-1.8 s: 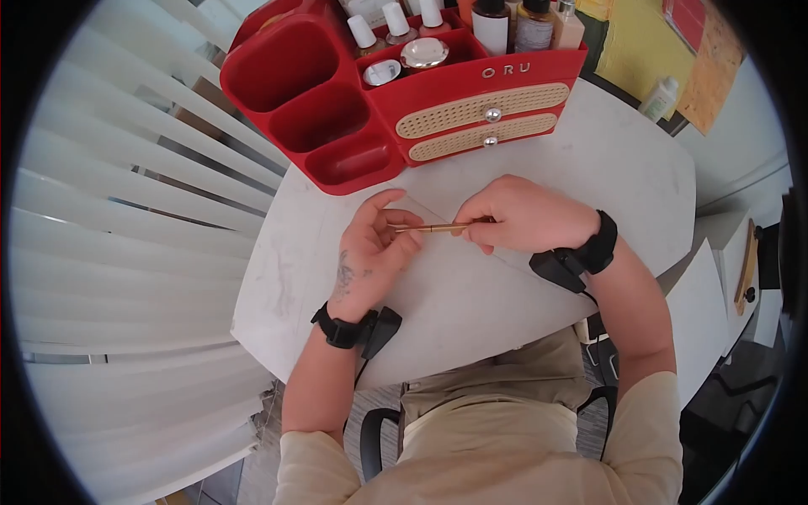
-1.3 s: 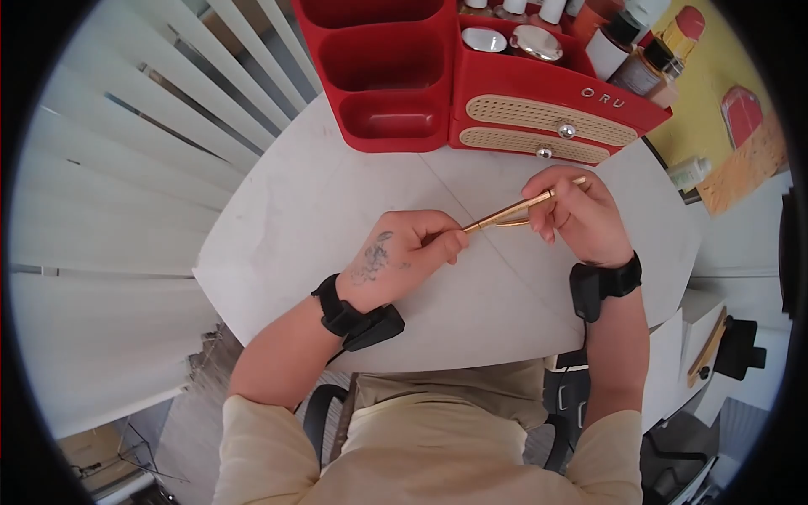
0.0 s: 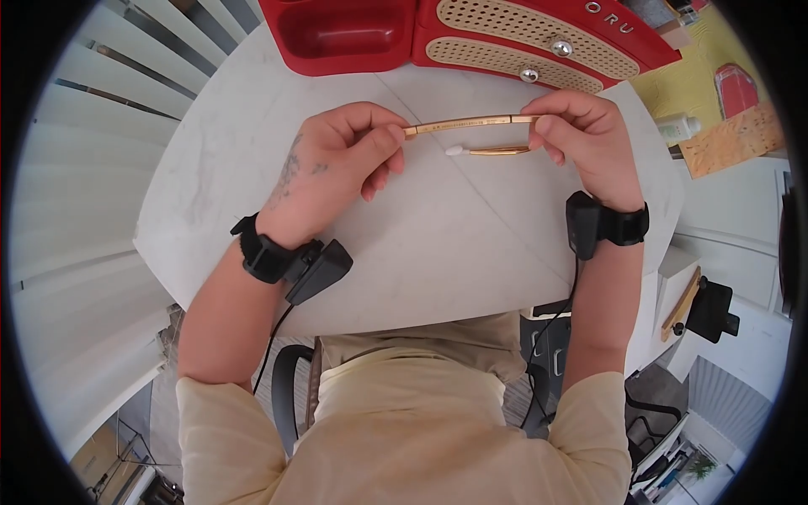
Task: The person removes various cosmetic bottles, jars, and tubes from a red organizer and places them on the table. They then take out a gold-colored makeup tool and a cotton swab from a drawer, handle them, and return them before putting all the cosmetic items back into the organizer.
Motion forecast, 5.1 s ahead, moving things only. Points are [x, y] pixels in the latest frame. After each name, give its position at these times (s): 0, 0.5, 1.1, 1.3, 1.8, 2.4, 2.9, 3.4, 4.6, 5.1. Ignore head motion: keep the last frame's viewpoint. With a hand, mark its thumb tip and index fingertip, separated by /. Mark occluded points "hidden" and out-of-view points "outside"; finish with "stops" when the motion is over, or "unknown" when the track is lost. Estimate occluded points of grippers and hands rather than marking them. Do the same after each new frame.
gold double-ended eyebrow pencil: [470, 121] [463, 126] [470, 176] [478, 178] [519, 153] [520, 142] [564, 155] [612, 127] [574, 110] [569, 108]
gold pencil tip cap: hidden hidden [431, 172] [438, 176] [402, 138] [400, 142] [402, 144] [400, 143] [400, 144] hidden
left hand: [394, 129]/[405, 136] [396, 132]/[403, 148] [420, 172]/[421, 180] [421, 171]/[417, 185] [396, 137]/[405, 145] [403, 151]/[412, 146] stops
right hand: [541, 119]/[525, 111] [530, 123]/[517, 123] [487, 186]/[492, 185] [498, 187]/[502, 180] [531, 165]/[528, 159] [535, 157]/[518, 155] [576, 160]/[532, 162] [595, 113]/[566, 96] [545, 112]/[536, 109] [540, 114]/[535, 112]

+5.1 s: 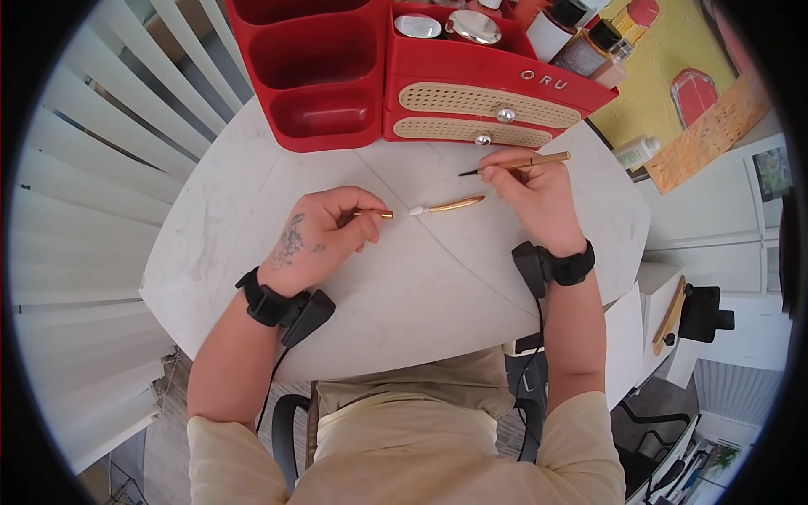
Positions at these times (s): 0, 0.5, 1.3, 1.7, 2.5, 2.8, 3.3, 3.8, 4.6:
gold double-ended eyebrow pencil: [515, 164] [514, 170] [514, 171] [514, 172] [509, 184] [504, 188] [506, 187] [505, 193] [470, 213]
gold pencil tip cap: hidden hidden [374, 213] [378, 211] [387, 207] [405, 225] [406, 223] [406, 226] [408, 231]
right hand: [490, 174]/[487, 172] [493, 177]/[492, 178] [493, 178]/[491, 178] [493, 179]/[490, 178] [485, 195]/[477, 186] [484, 195]/[472, 189] [486, 194]/[475, 188] [481, 207]/[467, 199] [448, 223]/[423, 217]

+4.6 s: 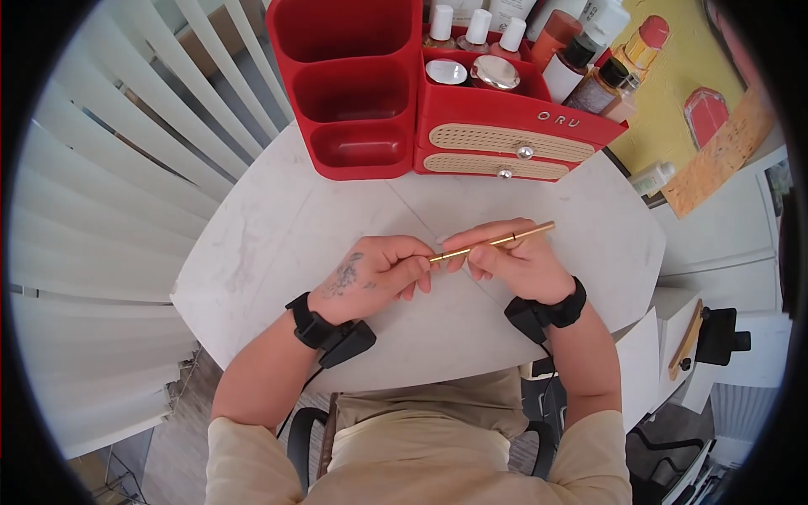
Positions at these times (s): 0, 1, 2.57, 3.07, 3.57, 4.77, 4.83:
gold double-ended eyebrow pencil: [490, 244] [460, 248] [508, 178] [503, 179] [506, 181] [460, 251] [460, 252]
gold spoolie brush cap: hidden [367, 203] hidden [380, 220] [381, 221] [394, 242] [394, 242]
left hand: [424, 261]/[433, 271] [365, 196]/[377, 206] unknown
right hand: [470, 252]/[448, 246] [468, 264]/[475, 274] [516, 196]/[512, 207] [510, 196]/[511, 198] [509, 198]/[511, 197] [470, 260]/[472, 256] [470, 261]/[472, 257]

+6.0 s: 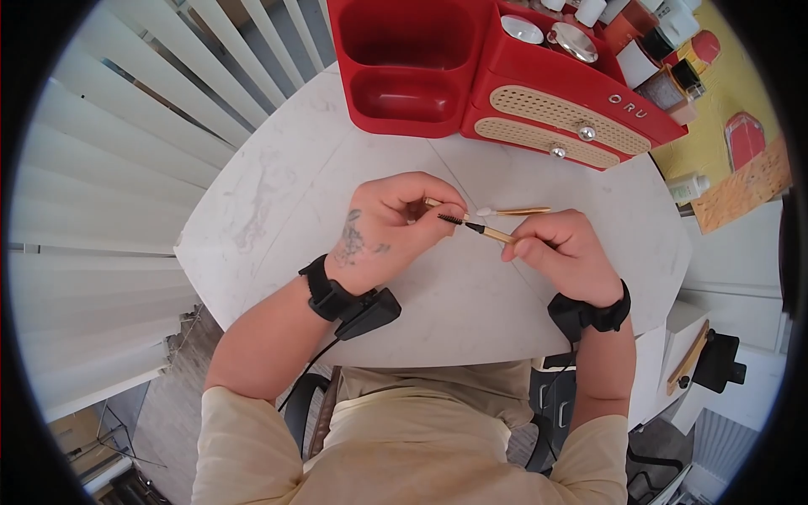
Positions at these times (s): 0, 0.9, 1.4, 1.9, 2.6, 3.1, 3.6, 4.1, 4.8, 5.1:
gold double-ended eyebrow pencil: [500, 236] [506, 224] [501, 224] [527, 200] [530, 192] [517, 203] [518, 206] [502, 220] stops
gold spoolie brush cap: [439, 206] [439, 203] [437, 202] [443, 206] [444, 202] [438, 180] [440, 181] [460, 209] [464, 211] [466, 213]
left hand: [450, 217]/[458, 207] [452, 208]/[456, 204] [451, 212]/[456, 205] [451, 213]/[457, 209] [450, 206]/[459, 204] [430, 175]/[443, 175] [431, 175]/[443, 177] [454, 204]/[462, 205] [455, 207]/[462, 212] [456, 209]/[459, 216]
right hand: [515, 244]/[512, 253] [515, 239]/[521, 228] [518, 232]/[520, 223] [532, 217]/[542, 209] [535, 208]/[543, 203] [529, 216]/[532, 213] [527, 218]/[531, 213] [517, 233]/[518, 226] [518, 230]/[517, 224] [513, 232]/[511, 224]

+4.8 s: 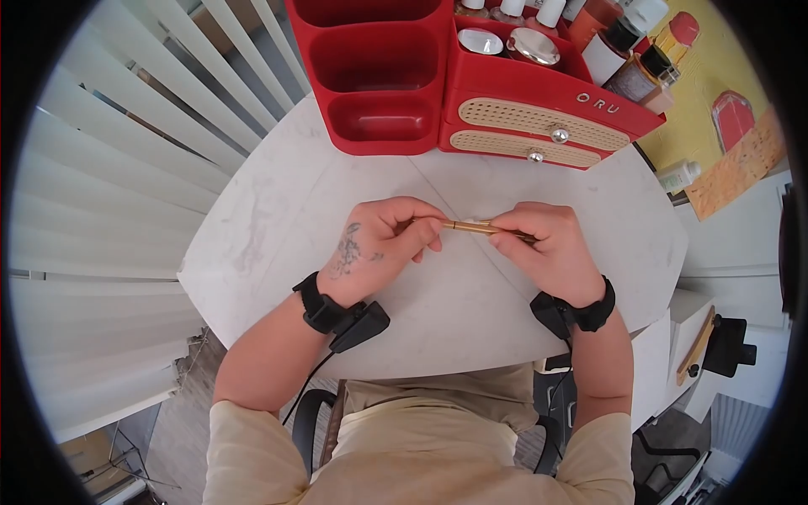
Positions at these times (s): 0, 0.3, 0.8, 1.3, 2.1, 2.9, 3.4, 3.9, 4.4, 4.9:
gold double-ended eyebrow pencil: [482, 229] [478, 230] [483, 222] [575, 195] [579, 179] [619, 158] [565, 150] [564, 152] [606, 160] [549, 158]
left hand: [434, 221]/[443, 224] [436, 223]/[441, 229] [426, 203]/[428, 227] [425, 206]/[436, 207] [426, 215]/[437, 215] [424, 222]/[435, 219] stops
right hand: [499, 238]/[498, 232] [494, 239]/[492, 232] [505, 238]/[492, 223] [594, 178]/[589, 177] [568, 180]/[574, 183] [583, 167]/[585, 170] [558, 184]/[565, 190] [557, 185]/[561, 186] [575, 170]/[568, 168] [552, 182]/[555, 178]

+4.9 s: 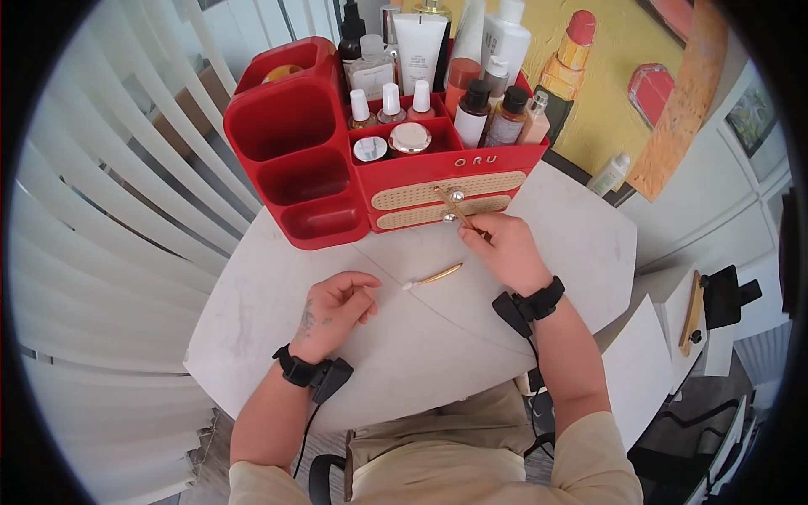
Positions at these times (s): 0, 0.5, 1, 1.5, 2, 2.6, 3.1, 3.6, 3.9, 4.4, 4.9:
gold double-ended eyebrow pencil: [460, 215] [465, 212] [454, 204] [467, 191] [466, 217] [456, 210] [457, 202] stops
right hand: [466, 233]/[470, 229] [475, 225]/[486, 219] [477, 221]/[483, 215] [474, 220]/[476, 216] [453, 235]/[451, 238] [446, 226]/[455, 231] [453, 211]/[462, 217] [454, 211]/[469, 210] stops

